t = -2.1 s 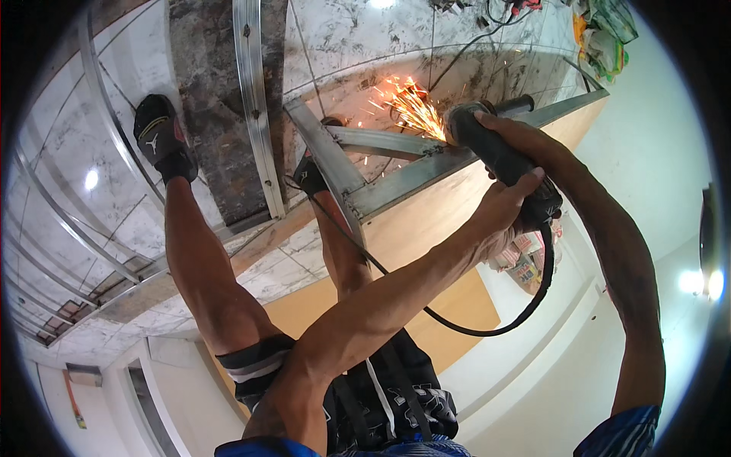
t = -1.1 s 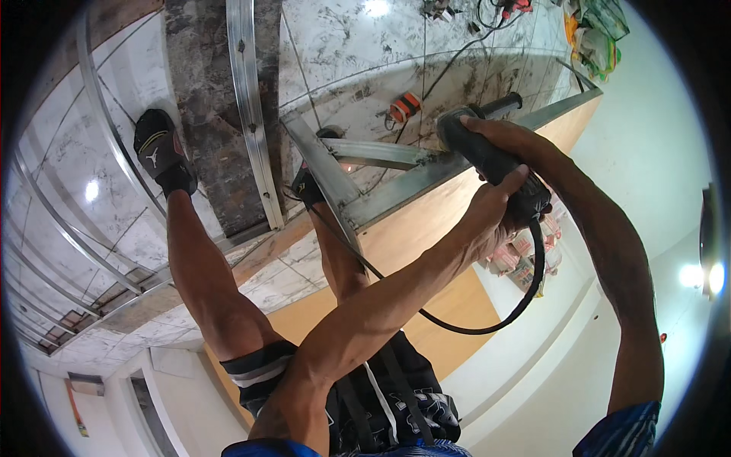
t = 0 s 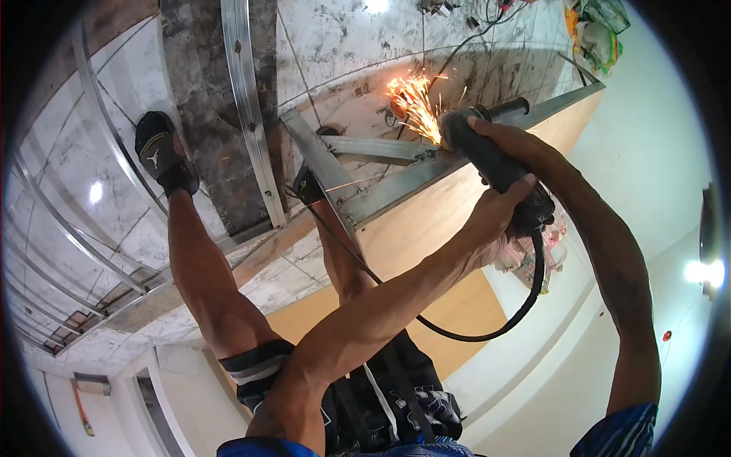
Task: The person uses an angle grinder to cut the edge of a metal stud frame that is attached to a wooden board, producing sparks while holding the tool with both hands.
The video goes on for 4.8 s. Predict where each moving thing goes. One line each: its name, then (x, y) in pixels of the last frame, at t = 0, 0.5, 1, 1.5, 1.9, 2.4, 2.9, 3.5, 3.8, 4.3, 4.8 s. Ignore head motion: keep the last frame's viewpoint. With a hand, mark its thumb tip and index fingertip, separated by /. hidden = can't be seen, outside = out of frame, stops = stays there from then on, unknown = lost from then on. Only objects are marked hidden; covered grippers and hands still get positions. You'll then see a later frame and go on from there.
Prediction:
dark corded angle grinder: (495, 163) (488, 148) (497, 156) (498, 162) (499, 166) (498, 172) (495, 176) stops
left hand: (530, 175)/(539, 196) (514, 143)/(532, 160) (526, 158)/(538, 176) (528, 169)/(539, 190) (531, 179)/(541, 195) (531, 186)/(541, 203) (531, 196)/(540, 208) (531, 203)/(537, 210) stops
right hand: (470, 118)/(474, 153) (451, 110)/(460, 138) (460, 113)/(472, 145) (470, 118)/(476, 151) (471, 122)/(477, 157) (473, 126)/(484, 163) (472, 131)/(486, 171) (476, 136)/(487, 174) stops

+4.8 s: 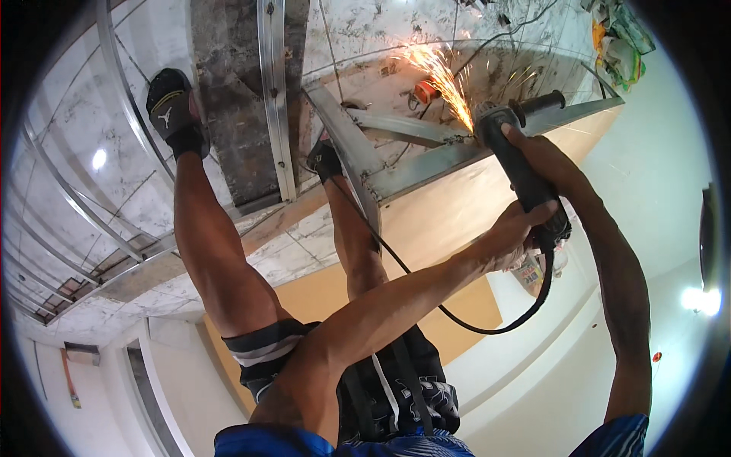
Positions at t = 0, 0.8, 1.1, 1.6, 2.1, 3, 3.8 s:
left hand: (553, 203)/(558, 207) (558, 202)/(560, 206) (571, 202)/(556, 203) (565, 205)/(548, 211) (567, 207)/(553, 207) (568, 205)/(561, 220) (573, 199)/(569, 221)
right hand: (505, 125)/(514, 169) (510, 123)/(518, 164) (521, 114)/(521, 162) (510, 130)/(516, 172) stops

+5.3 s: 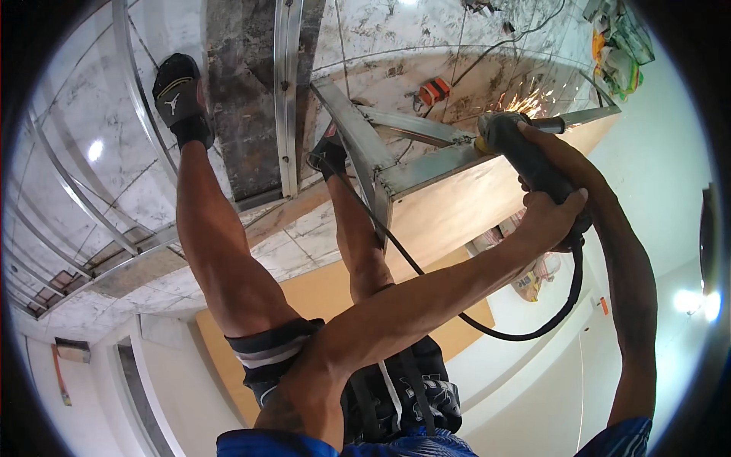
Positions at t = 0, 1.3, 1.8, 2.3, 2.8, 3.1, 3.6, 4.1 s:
dark corded angle grinder: (532, 168) (543, 169) (542, 165) (541, 165) (536, 163) (550, 192) (552, 249) (513, 266)
left hand: (583, 191)/(573, 211) (590, 189)/(583, 213) (587, 185)/(582, 207) (587, 184)/(582, 206) (584, 185)/(579, 207) (571, 242)/(548, 235) (511, 197)/(493, 167) (465, 132)/(464, 116)
right hand: (519, 126)/(521, 156) (529, 125)/(527, 156) (522, 122)/(521, 151) (522, 120)/(521, 151) (520, 119)/(520, 149) (552, 153)/(540, 183) (567, 248)/(538, 236) (521, 274)/(490, 264)

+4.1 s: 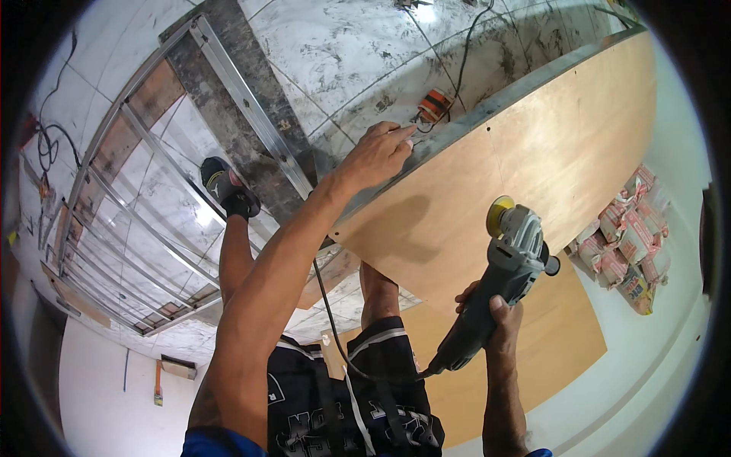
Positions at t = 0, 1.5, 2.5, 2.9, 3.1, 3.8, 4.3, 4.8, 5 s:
dark corded angle grinder: (499, 286) (491, 301) (486, 301) (483, 301) (487, 297) (476, 239) (206, 151) stops
left hand: (408, 144)/(413, 127) (400, 123)/(408, 113) (403, 149)/(419, 137) (346, 112)/(333, 117) (346, 216)/(341, 223) (450, 335)/(430, 255) (245, 179)/(232, 167) (231, 170)/(225, 165) (232, 169)/(226, 162)
right hand: (497, 297)/(475, 286) (490, 312)/(466, 305) (484, 313)/(464, 306) (483, 313)/(464, 307) (485, 307)/(465, 300) (448, 275)/(453, 225) (371, 166)/(351, 156) (377, 170)/(352, 166) (380, 171)/(354, 164)

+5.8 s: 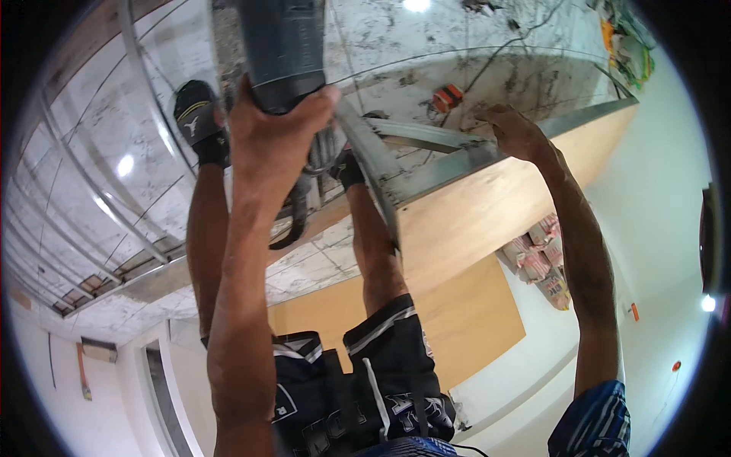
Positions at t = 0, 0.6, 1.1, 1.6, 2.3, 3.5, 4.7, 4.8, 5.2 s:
dark corded angle grinder: (283, 51) (291, 49) (304, 51) (304, 51) (302, 51) (308, 54) (484, 159) (507, 199) (529, 209)
left hand: (335, 95)/(307, 83) (333, 91)/(326, 90) (348, 100)/(333, 94) (349, 98)/(337, 92) (349, 100)/(326, 88) (355, 104)/(333, 93) (494, 236)/(474, 199) (515, 267)/(501, 232) (543, 265)/(532, 250)
right hand: (495, 129)/(475, 116) (509, 144)/(490, 128) (510, 148)/(490, 134) (520, 153)/(499, 134) (519, 153)/(496, 133) (479, 167)/(480, 148) (530, 166)/(480, 153) (543, 187)/(495, 174) (544, 186)/(511, 198)

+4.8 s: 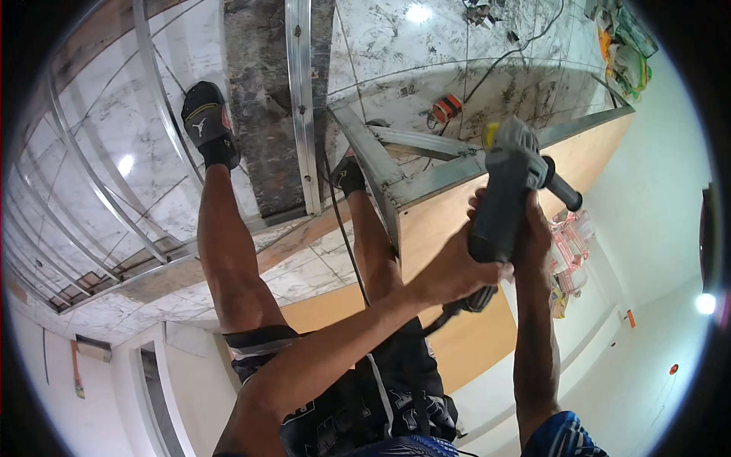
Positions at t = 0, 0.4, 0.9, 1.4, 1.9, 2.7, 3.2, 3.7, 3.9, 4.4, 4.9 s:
dark corded angle grinder: (503, 203) (523, 213) (517, 199) (517, 183) (516, 182) (513, 183) (512, 187) stops
left hand: (510, 267)/(497, 235) (537, 266)/(526, 253) (550, 224)/(524, 223) (547, 192)/(531, 213) (546, 189)/(533, 209) (537, 193)/(536, 213) (536, 195)/(537, 214) (533, 196)/(536, 212) (531, 195)/(534, 210) (534, 199)/(533, 208) (534, 200)/(539, 210)
right hand: (536, 191)/(491, 180) (538, 191)/(506, 203) (516, 152)/(503, 181) (507, 138)/(504, 167) (500, 138)/(499, 168) (496, 139)/(495, 169) (494, 141)/(492, 169) (492, 141)/(493, 173) (491, 141)/(492, 173) (494, 143)/(495, 173) (494, 144)/(497, 176)

